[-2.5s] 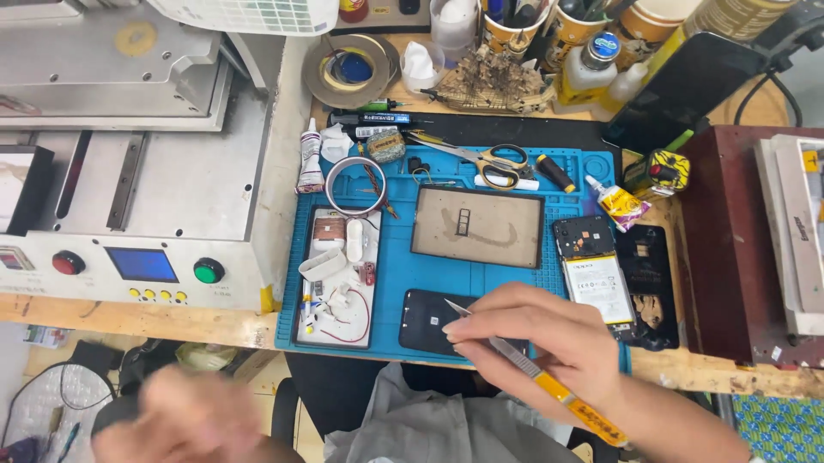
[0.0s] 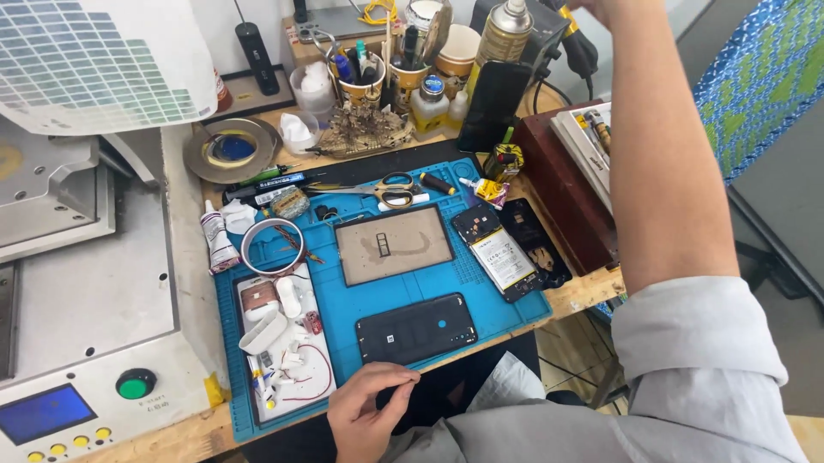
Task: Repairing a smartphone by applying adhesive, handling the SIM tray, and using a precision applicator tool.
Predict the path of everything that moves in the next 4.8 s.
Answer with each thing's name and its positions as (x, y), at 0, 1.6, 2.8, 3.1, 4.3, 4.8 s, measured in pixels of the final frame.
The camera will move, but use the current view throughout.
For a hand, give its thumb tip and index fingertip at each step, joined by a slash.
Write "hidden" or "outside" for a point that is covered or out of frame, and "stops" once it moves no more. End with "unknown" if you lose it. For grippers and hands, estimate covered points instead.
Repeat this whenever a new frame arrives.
yellow-handled craft knife: (566, 17) hidden hidden (558, 214) hidden hidden
small white tissue wad: hidden hidden (376, 349) (415, 296) hidden hidden
left hand: (411, 382)/(412, 374) (383, 372)/(388, 357) (380, 361)/(387, 346) (387, 363)/(389, 352) (426, 415)/(421, 398) (417, 415)/(414, 399)

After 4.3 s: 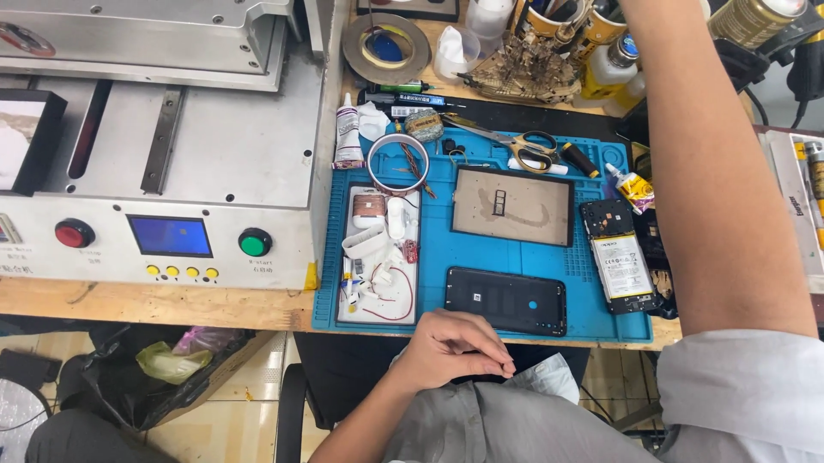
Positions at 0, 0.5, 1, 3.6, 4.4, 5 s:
black adhesive syringe with green needle tip: (409, 99) (409, 99) (398, 99) (669, 410) (663, 393) (659, 391)
left hand: (503, 376)/(506, 359) (497, 372)/(501, 356) (494, 377)/(498, 359) (577, 363)/(586, 347) (573, 357)/(573, 336) (572, 354)/(574, 337)

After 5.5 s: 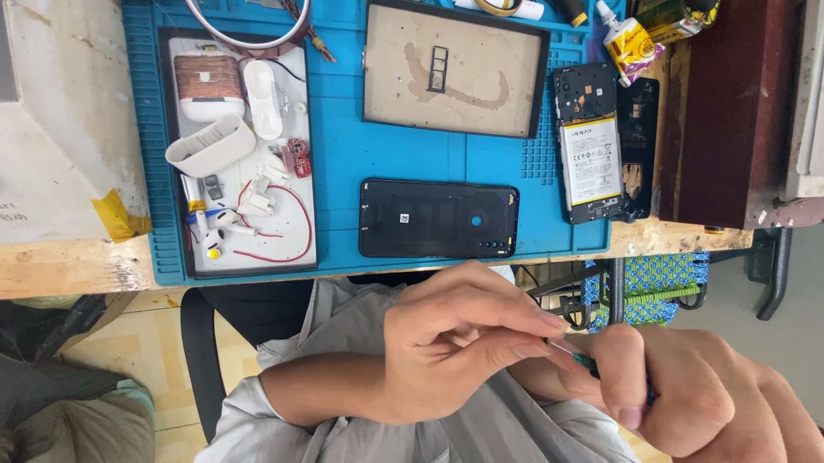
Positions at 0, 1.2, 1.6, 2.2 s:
right hand: (737, 462)/(727, 403) (629, 357)/(647, 405) (587, 328)/(652, 423) (596, 325)/(661, 422)

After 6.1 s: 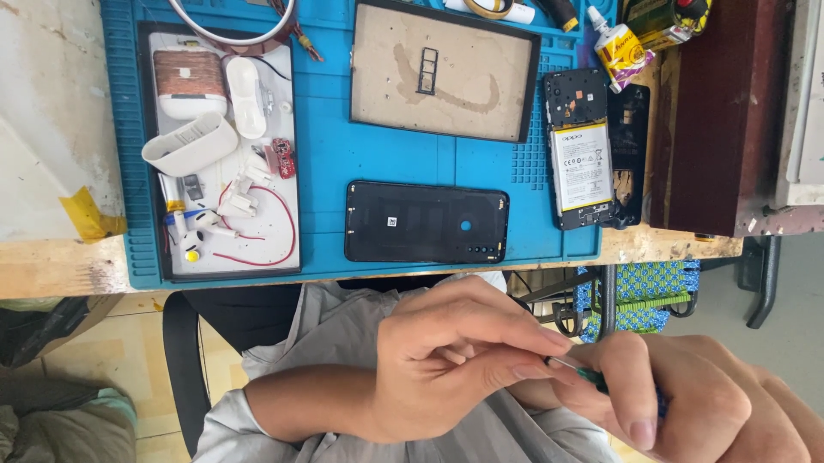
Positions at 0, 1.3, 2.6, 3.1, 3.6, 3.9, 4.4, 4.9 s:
black adhesive syringe with green needle tip: (658, 403) (669, 407) (678, 403) (680, 405) (682, 408) (687, 405) (681, 402) (729, 395)
right hand: (778, 413)/(708, 423) (722, 410)/(712, 429) (715, 377)/(706, 408) (608, 330)/(682, 403) (611, 337)/(667, 416) (609, 356)/(655, 428) (586, 348)/(685, 420) (793, 438)/outside

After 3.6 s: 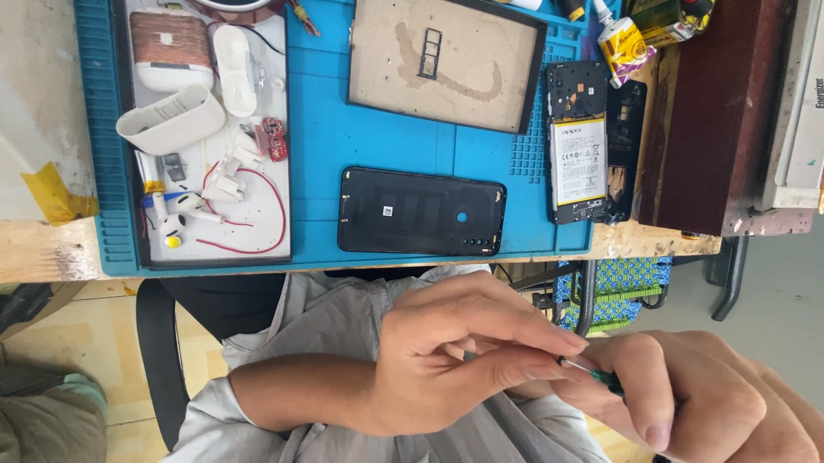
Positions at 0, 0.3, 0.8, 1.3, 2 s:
black adhesive syringe with green needle tip: (672, 404) (677, 402) (679, 401) (730, 397) (754, 369)
left hand: (552, 361)/(564, 340) (554, 362)/(566, 342) (556, 366)/(567, 343) (567, 376)/(569, 352) (567, 388)/(569, 363)
right hand: (605, 334)/(657, 411) (603, 352)/(644, 423) (586, 346)/(682, 419) (793, 441)/outside (758, 408)/(781, 372)

